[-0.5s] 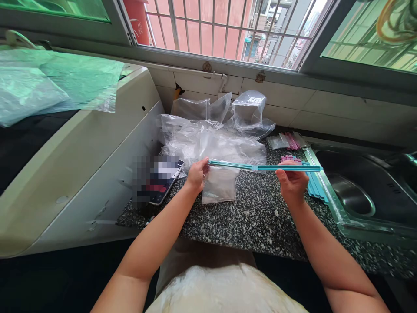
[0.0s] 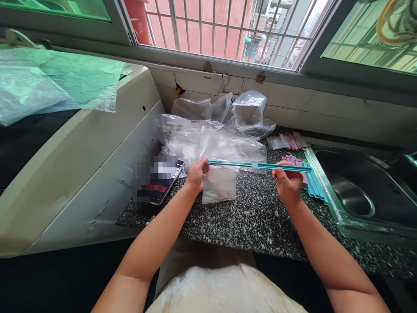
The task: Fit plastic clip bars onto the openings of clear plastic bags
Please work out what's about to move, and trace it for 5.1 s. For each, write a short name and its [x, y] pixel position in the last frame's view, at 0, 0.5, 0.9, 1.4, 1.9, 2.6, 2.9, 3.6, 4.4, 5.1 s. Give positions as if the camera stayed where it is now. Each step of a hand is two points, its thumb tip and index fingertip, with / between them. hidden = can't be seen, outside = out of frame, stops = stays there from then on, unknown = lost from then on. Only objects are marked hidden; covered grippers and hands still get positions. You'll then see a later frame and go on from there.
teal plastic clip bar: [258, 165] [260, 169] [260, 174] [260, 175] [261, 175] [261, 177] [262, 176] [261, 174] [257, 178] [256, 180]
small clear plastic bag: [220, 183] [221, 184] [222, 186] [222, 186] [222, 185] [223, 186] [223, 188] [229, 187] stops
right hand: [275, 167]/[277, 166] [267, 173]/[271, 167] [255, 178]/[258, 171] [256, 177]/[257, 174] [256, 177]/[258, 175] [256, 178]/[258, 177] [259, 177]/[261, 176] [258, 175]/[259, 174] [255, 180]/[256, 179] [253, 181]/[255, 180]

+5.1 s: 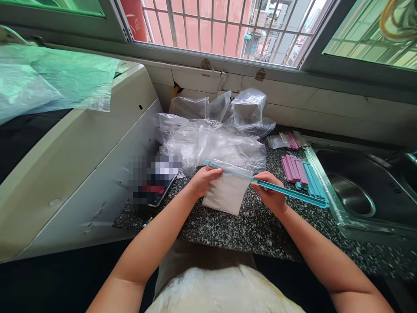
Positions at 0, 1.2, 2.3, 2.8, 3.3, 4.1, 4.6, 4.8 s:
teal plastic clip bar: [255, 181] [256, 178] [234, 172] [231, 172] stops
left hand: [225, 170]/[218, 176] [225, 171]/[220, 172] [227, 173]/[221, 175] [228, 174]/[224, 175] [231, 175]/[226, 175] stops
right hand: [252, 182]/[254, 181] [259, 181]/[259, 179] [251, 182]/[248, 178] stops

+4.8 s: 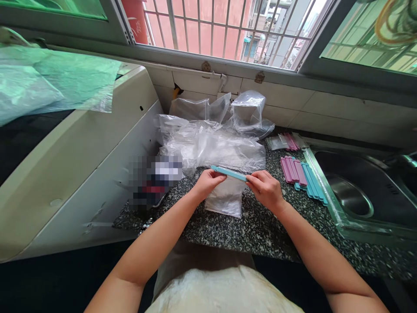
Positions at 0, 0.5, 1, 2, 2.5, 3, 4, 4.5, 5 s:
teal plastic clip bar: [229, 173] [230, 172] [230, 178] [234, 183] [234, 181] [247, 171] [259, 163] [257, 167] [238, 180]
small clear plastic bag: [225, 194] [225, 193] [220, 192] [224, 198] [226, 198] [241, 190] [249, 180] [248, 180] [240, 192]
left hand: [230, 178]/[226, 176] [228, 172]/[223, 174] [226, 171]/[220, 175] [232, 179]/[225, 183] [231, 178]/[224, 183] [235, 184]/[229, 187] [234, 189]/[228, 192] [233, 189]/[230, 186] [232, 180]/[226, 182]
right hand: [247, 180]/[245, 178] [248, 180]/[245, 177] [243, 185]/[243, 178] [237, 191]/[241, 196] [237, 190]/[243, 196] [255, 178]/[258, 184] [266, 172]/[269, 178] [265, 176]/[268, 182] [248, 187]/[251, 191]

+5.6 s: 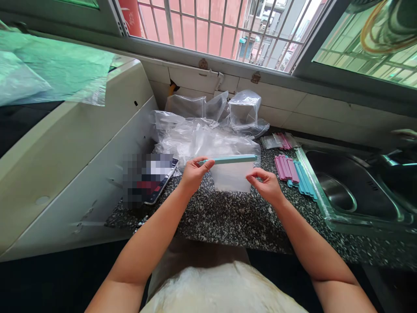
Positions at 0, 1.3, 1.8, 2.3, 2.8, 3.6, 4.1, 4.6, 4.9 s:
teal plastic clip bar: [231, 159] [230, 161] [231, 168] [246, 151] [292, 124] [296, 135] [291, 139] stops
small clear plastic bag: [232, 173] [230, 169] [229, 175] [238, 167] [272, 142] [283, 135] [281, 138] stops
left hand: [215, 160]/[211, 164] [217, 162]/[212, 163] [222, 169]/[220, 166] [230, 179]/[226, 176] [259, 151]/[253, 154] [274, 131]/[276, 132] [275, 136]/[274, 137] [275, 144]/[276, 145] [250, 131]/[250, 134]
right hand: [246, 175]/[248, 181] [256, 167]/[258, 159] [247, 171]/[247, 169] [260, 161]/[260, 163] [296, 141]/[295, 143] [293, 138]/[295, 142] [290, 145]/[290, 148] unknown

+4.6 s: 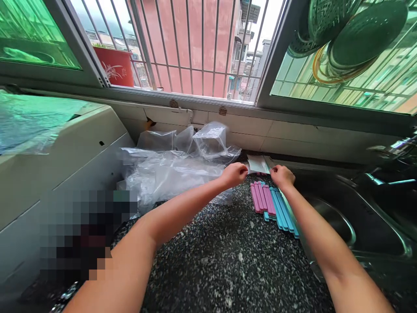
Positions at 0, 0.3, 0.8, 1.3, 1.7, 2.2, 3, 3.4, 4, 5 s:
large clear plastic bag: [211, 140] [211, 140] [210, 141] [214, 138] [207, 157] [188, 232] [208, 237] [204, 242] [206, 251] [201, 239]
left hand: [246, 172]/[248, 174] [216, 162]/[217, 165] [193, 140]/[190, 142] [202, 136]/[201, 141] [193, 180]/[191, 188] [201, 290]/[193, 299] [148, 220]/[151, 226] [163, 208]/[159, 216] [161, 215]/[162, 217] [151, 216]/[154, 218]

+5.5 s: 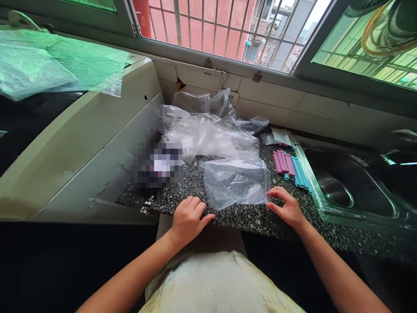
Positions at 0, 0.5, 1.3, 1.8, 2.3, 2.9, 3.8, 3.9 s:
large clear plastic bag: [236, 183] [235, 178] [240, 169] [253, 183] [244, 177] [239, 180] [246, 170] [247, 171]
left hand: [214, 213]/[204, 213] [209, 198]/[206, 200] [195, 182]/[200, 183] [198, 171]/[199, 175] [211, 161]/[212, 166] [207, 162]/[208, 165] [213, 191]/[213, 198] [213, 192]/[212, 199]
right hand: [266, 202]/[267, 197] [261, 193]/[266, 199] [278, 170]/[279, 177] [294, 164]/[294, 168] [258, 145]/[259, 144] [215, 158]/[216, 160] [228, 144]/[231, 145] [229, 142]/[233, 143]

